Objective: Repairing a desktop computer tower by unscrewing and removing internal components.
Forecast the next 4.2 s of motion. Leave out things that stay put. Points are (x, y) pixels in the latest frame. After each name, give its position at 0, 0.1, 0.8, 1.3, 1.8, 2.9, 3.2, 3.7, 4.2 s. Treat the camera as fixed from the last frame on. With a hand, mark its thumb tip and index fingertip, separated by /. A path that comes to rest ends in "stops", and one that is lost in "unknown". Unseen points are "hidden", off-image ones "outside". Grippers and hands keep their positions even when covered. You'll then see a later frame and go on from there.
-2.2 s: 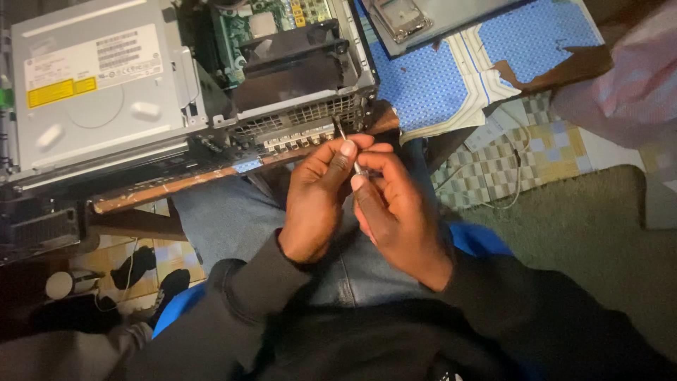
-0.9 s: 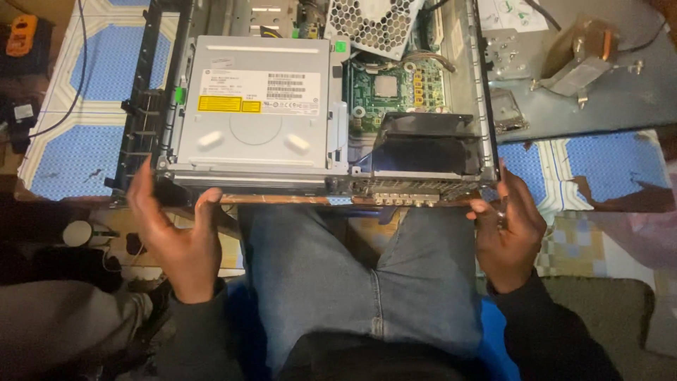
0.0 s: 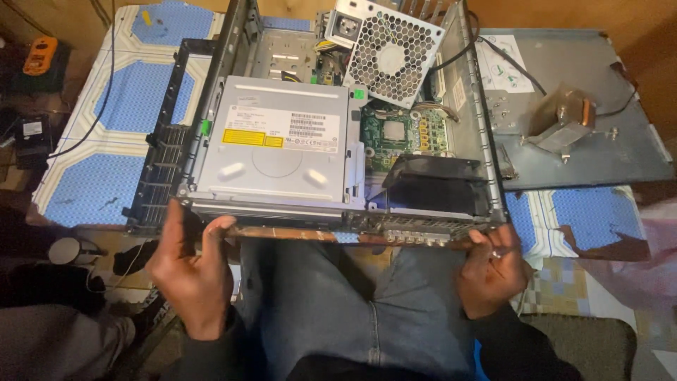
open desktop computer case: (344, 122) (344, 123) (342, 155) (347, 159) (355, 175) (352, 184) (356, 195) (331, 174) (328, 166)
clear-handled screwdriver: (496, 254) (504, 254) (510, 270) (532, 275) (561, 283) (579, 280) (595, 297) (630, 324) (576, 321)
left hand: (213, 219)/(176, 192) (210, 220)/(171, 192) (212, 223)/(165, 196) (233, 228)/(161, 194) (305, 274)/(179, 247) (369, 257)/(327, 248) (368, 263)/(357, 262) (323, 239)/(320, 178) (313, 232)/(332, 181)
right hand: (480, 231)/(485, 223) (488, 228)/(500, 213) (502, 238)/(524, 230) (521, 248)/(536, 237) (560, 242)/(589, 227) (561, 235)/(598, 223) (567, 251)/(614, 236) (619, 326)/(656, 318) (564, 338)/(599, 329)

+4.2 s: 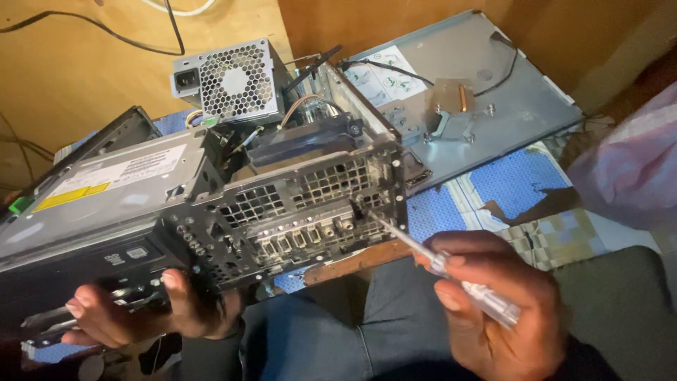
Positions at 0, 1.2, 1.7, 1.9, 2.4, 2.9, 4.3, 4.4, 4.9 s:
open desktop computer case: (206, 206) (193, 220) (168, 222) (164, 227) (191, 227) (201, 219) (221, 218) (220, 222) (194, 233)
clear-handled screwdriver: (442, 262) (445, 256) (451, 238) (462, 233) (412, 270) (409, 263) (411, 242) (404, 241) (421, 245)
left hand: (169, 278)/(201, 218) (234, 309)/(205, 291) (221, 286)/(191, 266) (220, 281)/(188, 269) (213, 297)/(187, 288) (222, 278)/(199, 292) (243, 306)/(217, 301) (239, 304)/(213, 299) (222, 292)/(211, 305)
right hand: (438, 289)/(468, 261) (446, 279)/(464, 242) (465, 268)/(466, 229) (461, 276)/(467, 265) (418, 306)/(438, 278) (426, 312)/(438, 258) (428, 289)/(420, 235) (431, 296)/(420, 238) (430, 273)/(428, 248)

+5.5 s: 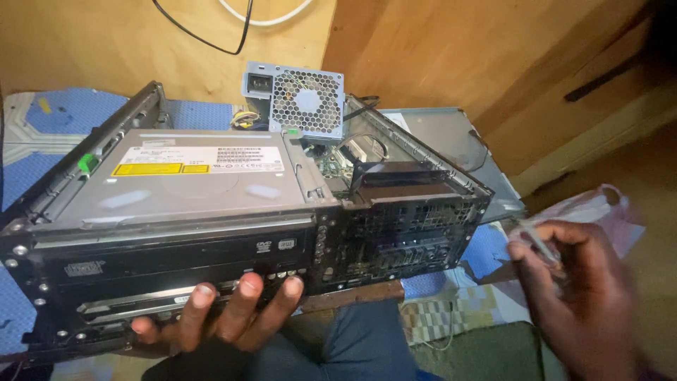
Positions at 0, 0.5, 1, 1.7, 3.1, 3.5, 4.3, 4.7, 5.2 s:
open desktop computer case: (270, 206) (265, 204) (285, 191) (289, 197) (254, 207) (251, 208) (252, 239) (266, 228) (262, 234)
clear-handled screwdriver: (542, 250) (463, 259) (463, 292) (400, 324) (392, 345) (388, 343) (407, 350) (396, 334) (383, 314)
left hand: (287, 289)/(295, 286) (286, 284)/(252, 230) (321, 286)/(316, 215) (315, 293)/(319, 233) (248, 322)/(267, 293) (252, 316)/(267, 289) (275, 311)/(284, 274) (274, 312)/(301, 275) (285, 341)/(304, 283)
right hand: (520, 249)/(532, 236) (445, 262)/(432, 243) (456, 297)/(454, 281) (407, 332)/(386, 333) (395, 333)/(376, 334) (391, 329)/(373, 336) (405, 331)/(390, 334) (398, 329)/(386, 331) (385, 323)/(381, 334)

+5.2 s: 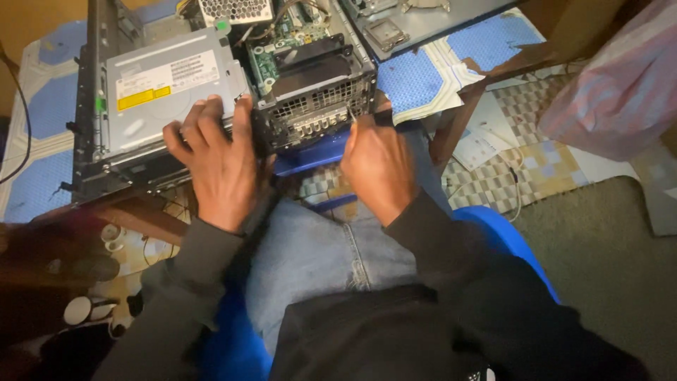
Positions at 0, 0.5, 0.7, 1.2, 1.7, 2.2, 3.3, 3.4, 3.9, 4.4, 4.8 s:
clear-handled screwdriver: (353, 122) (357, 139) (357, 145) (361, 151) (364, 145) (357, 138) (351, 143) (350, 146) (357, 144) (362, 140) (358, 148)
left hand: (269, 161)/(244, 99) (347, 126)/(368, 136) (349, 121)/(368, 128) (345, 122)/(366, 126) (330, 133)/(306, 70) (347, 122)/(311, 68) (350, 122)/(348, 121) (350, 120)/(345, 123) (352, 118)/(329, 131) (356, 122)/(343, 130) (354, 125)/(333, 136)
right hand: (355, 128)/(358, 140) (376, 118)/(386, 114) (366, 141)/(385, 133) (356, 165)/(364, 162) (370, 156)/(353, 166) (357, 142)/(345, 162) (358, 156)/(337, 167) (356, 157)/(334, 166) (352, 152)/(359, 162) (364, 151)/(355, 163) (353, 164)/(364, 167)

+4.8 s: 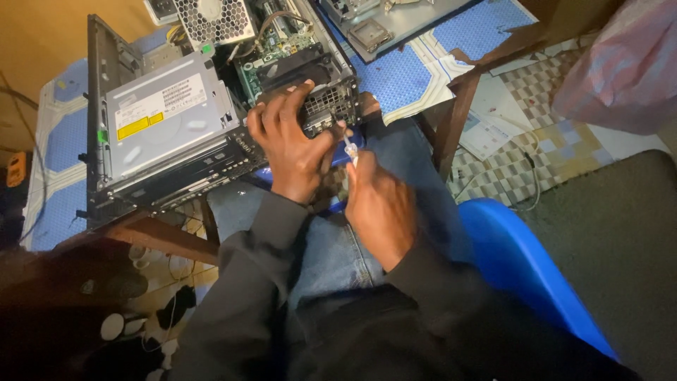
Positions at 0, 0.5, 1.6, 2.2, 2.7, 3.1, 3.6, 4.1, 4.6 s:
clear-handled screwdriver: (351, 150) (349, 146) (355, 162) (348, 161) (350, 158) (348, 159) (333, 177) (317, 175) (307, 168)
left hand: (345, 128)/(326, 141) (343, 125)/(318, 141) (334, 136)/(353, 138) (337, 134)/(349, 122) (333, 140)/(347, 119) (329, 142)/(340, 127) (329, 159)/(339, 156) (331, 156)/(336, 156) (313, 153)/(324, 146)
right hand: (348, 167)/(360, 168) (350, 160)/(350, 175) (347, 171)/(368, 157) (336, 176)/(346, 159) (356, 182)/(346, 175) (353, 173)/(357, 161) (336, 119)/(337, 134) (342, 117)/(345, 128) (385, 68)/(391, 67)

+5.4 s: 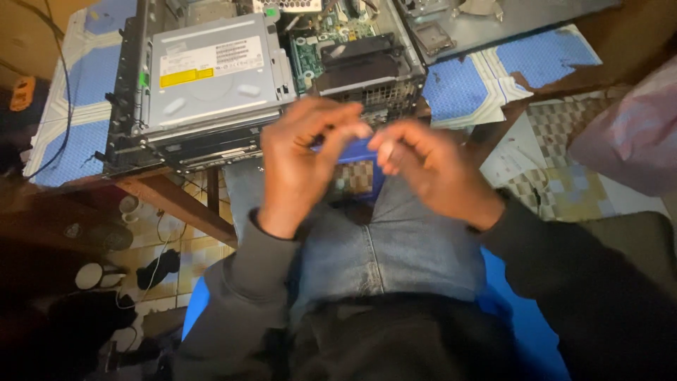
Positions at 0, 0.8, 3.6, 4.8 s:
clear-handled screwdriver: hidden (381, 27) (442, 56) (413, 112)
left hand: (356, 123)/(355, 109) (302, 106)/(281, 89) (361, 71)/(345, 49) (378, 75)/(362, 70)
right hand: (386, 151)/(374, 145) (356, 53)/(356, 30) (417, 62)/(409, 58) (406, 114)/(406, 89)

